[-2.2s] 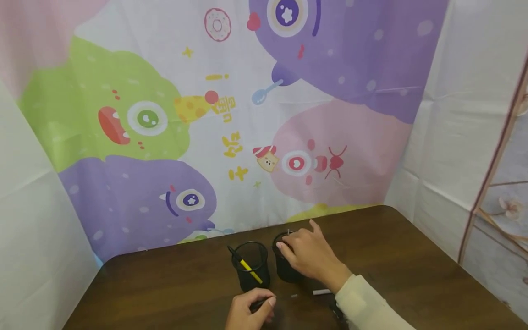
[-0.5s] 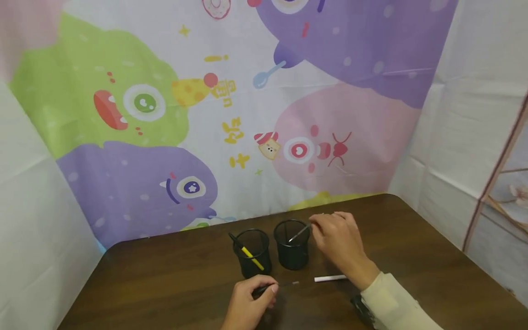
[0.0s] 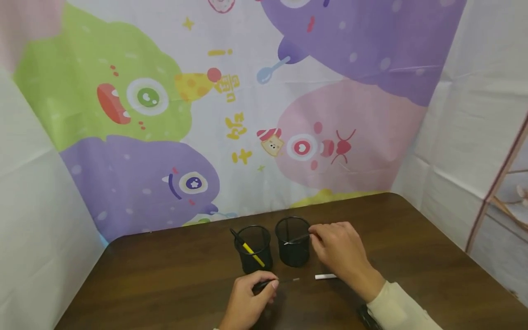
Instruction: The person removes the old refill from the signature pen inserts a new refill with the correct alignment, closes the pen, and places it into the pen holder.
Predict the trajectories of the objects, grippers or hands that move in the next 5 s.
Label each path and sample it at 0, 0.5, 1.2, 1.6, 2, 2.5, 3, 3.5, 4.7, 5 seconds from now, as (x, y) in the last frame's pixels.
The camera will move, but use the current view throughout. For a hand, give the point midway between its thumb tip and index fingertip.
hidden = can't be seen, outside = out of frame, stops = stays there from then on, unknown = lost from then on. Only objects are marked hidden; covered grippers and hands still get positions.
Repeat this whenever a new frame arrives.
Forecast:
thin pen refill: (300, 237) (291, 249) (289, 260) (289, 262) (290, 260) (292, 262) (292, 267) (290, 270) (289, 275) (288, 276)
right hand: (306, 229) (298, 243) (293, 255) (293, 256) (295, 255) (296, 258) (296, 262) (296, 265) (292, 271) (292, 271)

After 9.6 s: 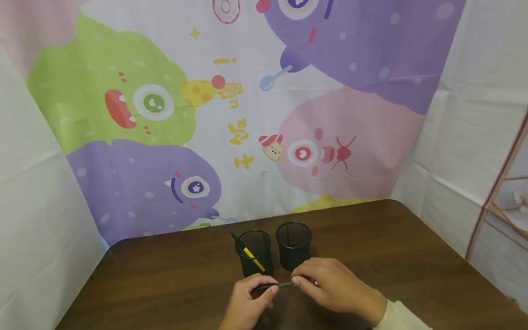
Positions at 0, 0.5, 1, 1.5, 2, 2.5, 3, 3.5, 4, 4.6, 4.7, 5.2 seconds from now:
right hand: (289, 274) (293, 269) (299, 263) (306, 263) (304, 261) (308, 261) (311, 263) (313, 263) (318, 269) (323, 275) stops

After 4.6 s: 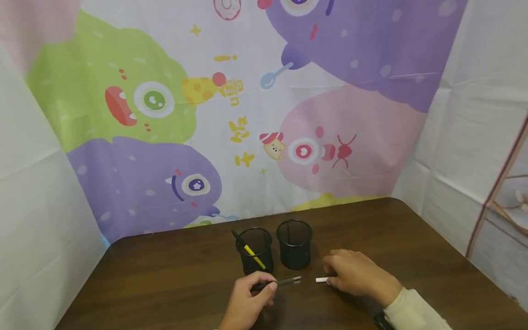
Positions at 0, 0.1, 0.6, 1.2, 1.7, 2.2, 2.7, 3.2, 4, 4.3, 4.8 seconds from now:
white pen barrel: (327, 280) (327, 280) (327, 280) (328, 281) (328, 280) (327, 278) (326, 276) (325, 272) (323, 270) stops

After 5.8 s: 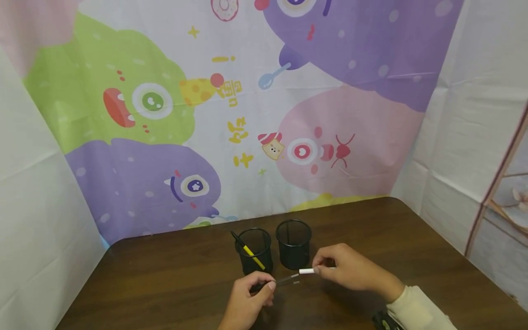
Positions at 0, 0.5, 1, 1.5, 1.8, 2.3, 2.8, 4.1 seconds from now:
white pen barrel: (314, 270) (314, 271) (313, 271) (313, 272) (311, 272) (308, 274) (311, 272) (304, 276)
right hand: (309, 266) (309, 265) (308, 264) (307, 266) (306, 266) (303, 268) (305, 267) (300, 271)

